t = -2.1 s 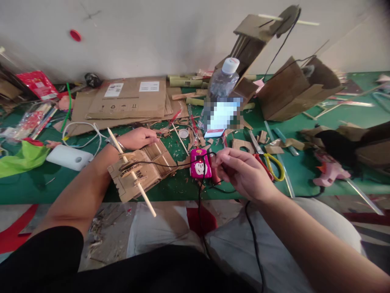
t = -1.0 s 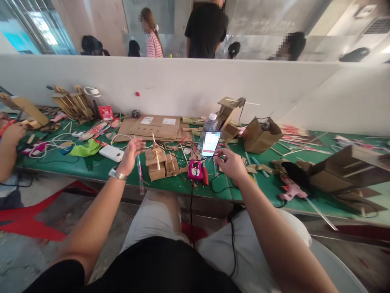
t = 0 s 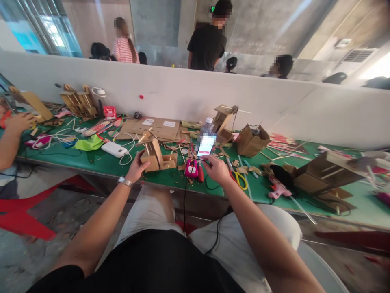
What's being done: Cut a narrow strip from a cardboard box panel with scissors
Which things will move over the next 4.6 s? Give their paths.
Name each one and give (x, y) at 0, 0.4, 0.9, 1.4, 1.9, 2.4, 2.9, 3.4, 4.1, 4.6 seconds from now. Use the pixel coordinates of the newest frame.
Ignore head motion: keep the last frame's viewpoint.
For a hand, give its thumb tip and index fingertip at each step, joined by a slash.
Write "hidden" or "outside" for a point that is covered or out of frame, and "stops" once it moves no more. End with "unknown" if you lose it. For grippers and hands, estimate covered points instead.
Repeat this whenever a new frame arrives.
cardboard crane model with wooden axle and black string: (157, 157) (154, 156) (154, 154) (169, 157) (170, 158) (165, 155) (164, 155) (166, 157) (168, 159) (170, 159)
left hand: (149, 161)/(146, 150) (148, 164)/(143, 153) (154, 167)/(146, 155) (166, 171)/(160, 155) (163, 168)/(159, 155) (156, 162)/(156, 157) (156, 162)/(155, 157) (154, 162)/(156, 158) (156, 165)/(156, 160) unknown
right hand: (204, 162)/(200, 158) (210, 158)/(208, 157) (204, 166)/(201, 165) (189, 172)/(188, 159) (188, 173)/(186, 165) (191, 173)/(189, 164) (185, 176)/(183, 176) (191, 173)/(192, 177) (198, 165)/(200, 168) (187, 173)/(186, 173)

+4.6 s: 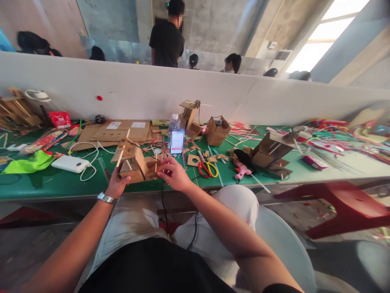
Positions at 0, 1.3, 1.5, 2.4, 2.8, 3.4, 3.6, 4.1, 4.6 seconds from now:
cardboard crane model with wooden axle and black string: (136, 163) (214, 131) (234, 126) (248, 130) (239, 125) (235, 131) (235, 128) (234, 131) (234, 131)
long clear plastic wrapper with red print: (104, 169) (104, 169) (104, 169) hidden hidden hidden (133, 185) (130, 174) (132, 172)
right hand: (157, 173)/(157, 173) (224, 150)/(222, 146) (239, 147)/(241, 145) (247, 145)/(248, 144) (236, 137)/(236, 137) (230, 139)/(233, 139) (231, 134)/(232, 132) (151, 182)/(148, 181) (143, 184)/(146, 186)

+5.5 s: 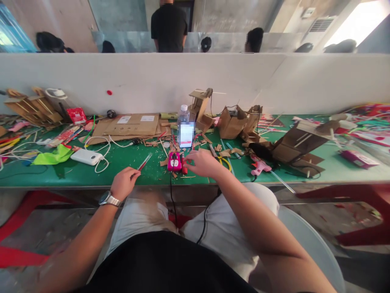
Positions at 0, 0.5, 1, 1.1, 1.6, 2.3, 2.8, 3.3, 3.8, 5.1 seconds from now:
flat cardboard box panel with white labels: (130, 125) (130, 125) (130, 125) (130, 125) (132, 123) (133, 118) (134, 111) (122, 149) (123, 161) (122, 144)
left hand: (139, 173)/(141, 174) (143, 143)/(143, 142) (145, 136)/(144, 132) (147, 136)/(144, 132) (153, 134)/(150, 128) (138, 106)/(139, 104) (123, 116)/(126, 105) (145, 189)/(140, 173) (156, 197)/(158, 180) (148, 171)/(157, 175)
right hand: (184, 165)/(184, 163) (170, 178)/(169, 176) (173, 177)/(172, 175) (172, 177)/(171, 176) (173, 177)/(172, 175) (174, 176)/(174, 175) (171, 167)/(173, 170) (162, 167)/(159, 166) (165, 165)/(165, 162) (176, 159)/(174, 156)

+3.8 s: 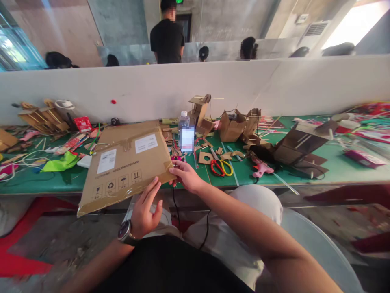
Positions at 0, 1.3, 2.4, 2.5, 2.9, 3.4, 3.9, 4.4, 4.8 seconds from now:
flat cardboard box panel with white labels: (127, 165) (126, 149) (131, 163) (131, 163) (128, 164) (130, 162) (131, 155) stops
left hand: (159, 201)/(160, 184) (150, 175)/(159, 179) (159, 181)/(163, 189) (160, 182)/(164, 189) (161, 182)/(165, 189) (161, 181)/(166, 188) (158, 181)/(163, 190) (155, 180)/(158, 190) (154, 180)/(158, 189)
right hand: (167, 169)/(167, 166) (177, 163)/(175, 161) (178, 161)/(178, 161) (178, 160)/(178, 161) (178, 158)/(179, 161) (175, 159)/(174, 160) (181, 164)/(175, 161) (179, 166)/(172, 164) (179, 167)/(170, 165)

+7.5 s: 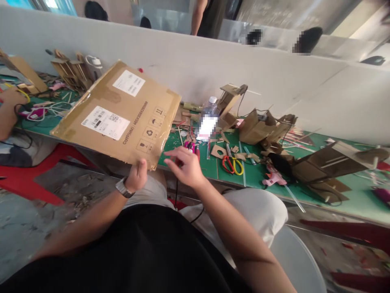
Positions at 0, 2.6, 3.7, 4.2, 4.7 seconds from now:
flat cardboard box panel with white labels: hidden (139, 129) (124, 122) (123, 120) (124, 115)
right hand: (167, 159)/(165, 155) (166, 159)/(169, 163) (170, 160)/(174, 162) (175, 157)/(178, 160) (177, 155)/(181, 158)

